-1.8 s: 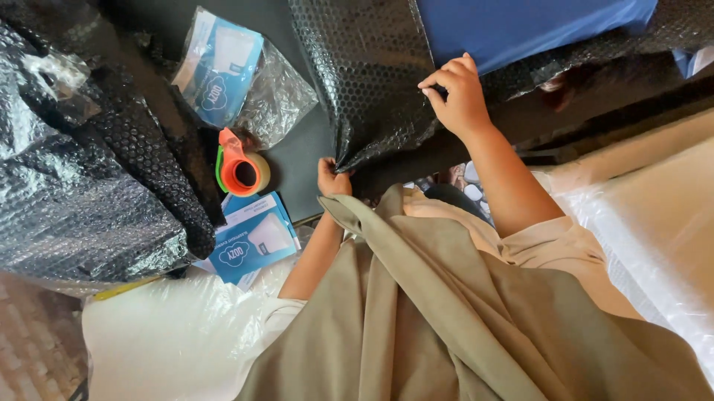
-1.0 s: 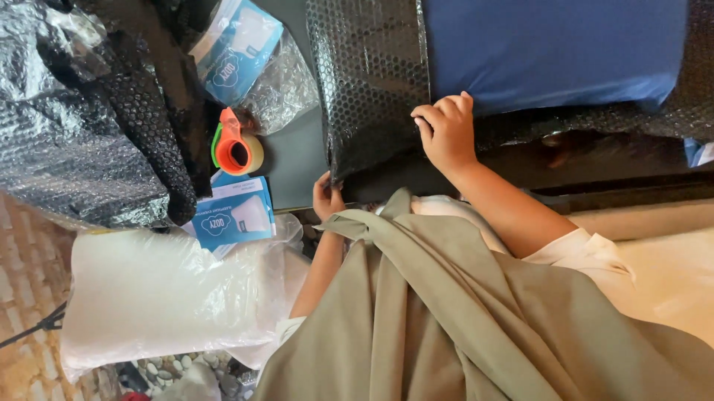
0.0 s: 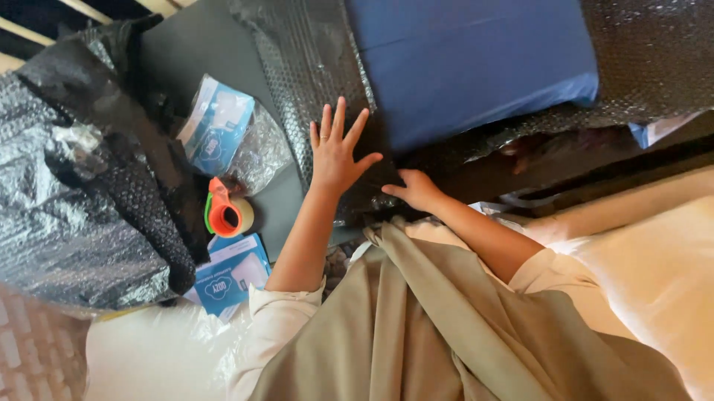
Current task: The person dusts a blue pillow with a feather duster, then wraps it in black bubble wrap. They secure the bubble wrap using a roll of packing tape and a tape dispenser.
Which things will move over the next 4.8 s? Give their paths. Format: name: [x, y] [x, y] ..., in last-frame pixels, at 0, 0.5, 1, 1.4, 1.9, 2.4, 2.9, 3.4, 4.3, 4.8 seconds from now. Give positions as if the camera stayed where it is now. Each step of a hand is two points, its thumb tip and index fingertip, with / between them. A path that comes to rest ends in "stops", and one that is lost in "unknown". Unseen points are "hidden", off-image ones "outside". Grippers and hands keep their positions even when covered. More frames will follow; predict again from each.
black bubble wrap sheet: [329, 106] [634, 25] [674, 4] [539, 7] [440, 62] [422, 66] [397, 63] [394, 69] [389, 67] [394, 60]
left hand: [381, 156]/[366, 111] [429, 143]/[415, 92] [430, 146]/[412, 97] [351, 109]/[353, 78] [381, 106]/[370, 115] [377, 113]/[363, 111] [344, 114]/[339, 93] [339, 126]/[332, 102] [344, 122]/[340, 102] [374, 117]/[342, 107]
right hand: [380, 187]/[387, 183] [649, 78]/[697, 62] outside [437, 108]/[448, 110] [456, 180]/[462, 164] [552, 37]/outside [499, 67]/[553, 22] [567, 109]/[579, 66] outside outside

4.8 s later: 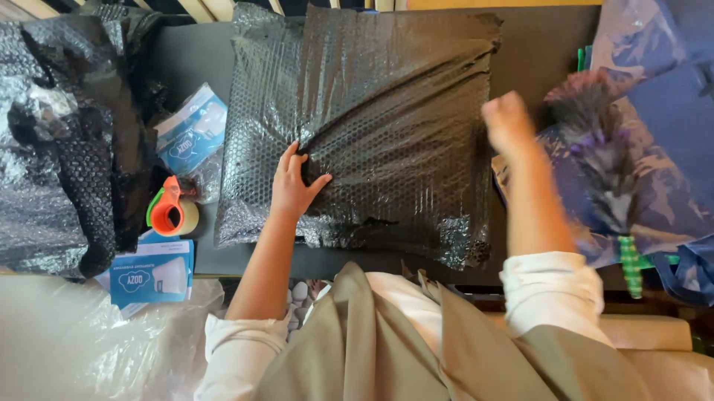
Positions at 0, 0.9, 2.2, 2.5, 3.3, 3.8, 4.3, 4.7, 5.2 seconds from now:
black bubble wrap sheet: [363, 136] [363, 122] [369, 115] [345, 137] [302, 153] stops
orange tape dispenser with tape roll: [172, 212] [172, 212] [172, 212] [172, 212] [164, 205] [223, 237] [272, 252] [276, 257] [283, 263]
left hand: [330, 177]/[305, 158] [324, 170]/[309, 147] [300, 147]/[290, 130] [261, 155]/[249, 138] [187, 215]/[143, 197] [244, 280]/[213, 215] [289, 295]/[263, 224] [291, 295]/[271, 224] [299, 300]/[285, 232]
right hand: [489, 100]/[497, 101] [478, 35]/[489, 33] [290, 179]/[280, 139] [290, 192]/[285, 145] [298, 202]/[301, 165] [219, 236]/[225, 181] [274, 241]/[279, 202] [281, 244]/[282, 208] [284, 252]/[283, 216]

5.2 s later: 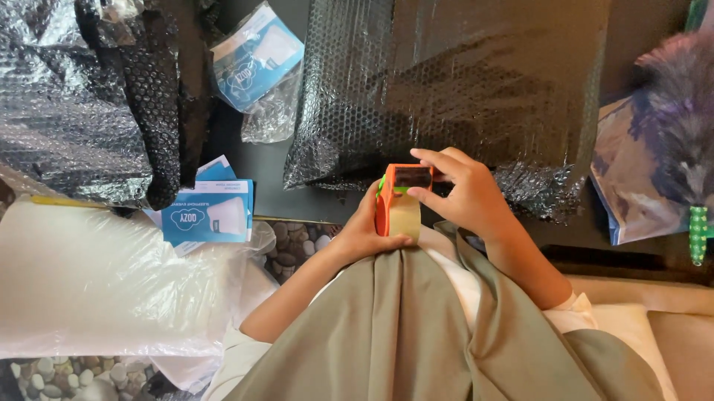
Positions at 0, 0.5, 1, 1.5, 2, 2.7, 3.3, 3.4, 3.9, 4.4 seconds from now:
orange tape dispenser with tape roll: [400, 204] [402, 204] [407, 193] [414, 187] [404, 167] [397, 204] [386, 220] [365, 217] [230, 136] [237, 146]
strip of clear tape: hidden hidden hidden hidden hidden [475, 198] [431, 203] [416, 221] [444, 145] [465, 12]
left hand: [414, 243]/[389, 174] [416, 244]/[394, 173] [417, 227]/[394, 168] [424, 219]/[404, 165] [401, 199]/[385, 198] [384, 236]/[366, 223] [361, 247]/[352, 245] [339, 254]/[342, 247] [254, 149]/[240, 158] [342, 86]/[348, 59]
right hand: [411, 192]/[414, 153] [430, 175]/[402, 174] [427, 165]/[431, 170] [446, 211]/[449, 207] [436, 168]/[448, 165] [510, 192]/[524, 191] [421, 189]/[426, 192] [409, 210]/[414, 209] [444, 157]/[467, 140] [465, 21]/[464, 34]

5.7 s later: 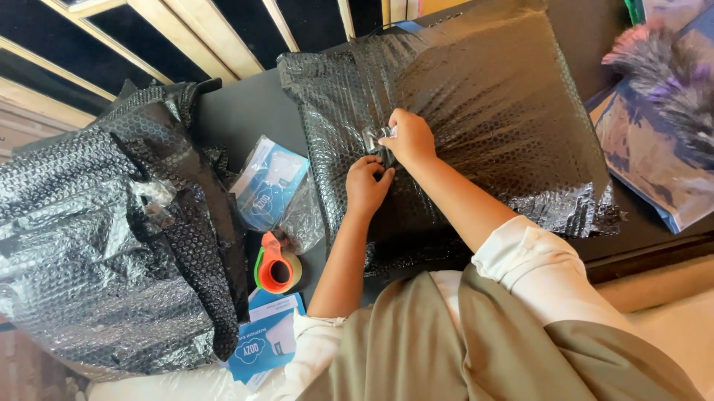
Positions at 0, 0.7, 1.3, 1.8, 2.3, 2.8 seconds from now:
black bubble wrap sheet: [452, 139] [457, 139] [454, 147] [458, 153] [463, 168] [463, 168]
left hand: [390, 169]/[385, 174] [396, 173]/[380, 141] [366, 240]/[319, 218] [366, 248]/[324, 233] [416, 281]/[417, 270] [306, 267]/[249, 276]
right hand: [380, 146]/[392, 129] [397, 169]/[403, 135] [577, 180]/[608, 156] [578, 181]/[613, 151] [490, 257]/[484, 245] [476, 274]/[471, 267]

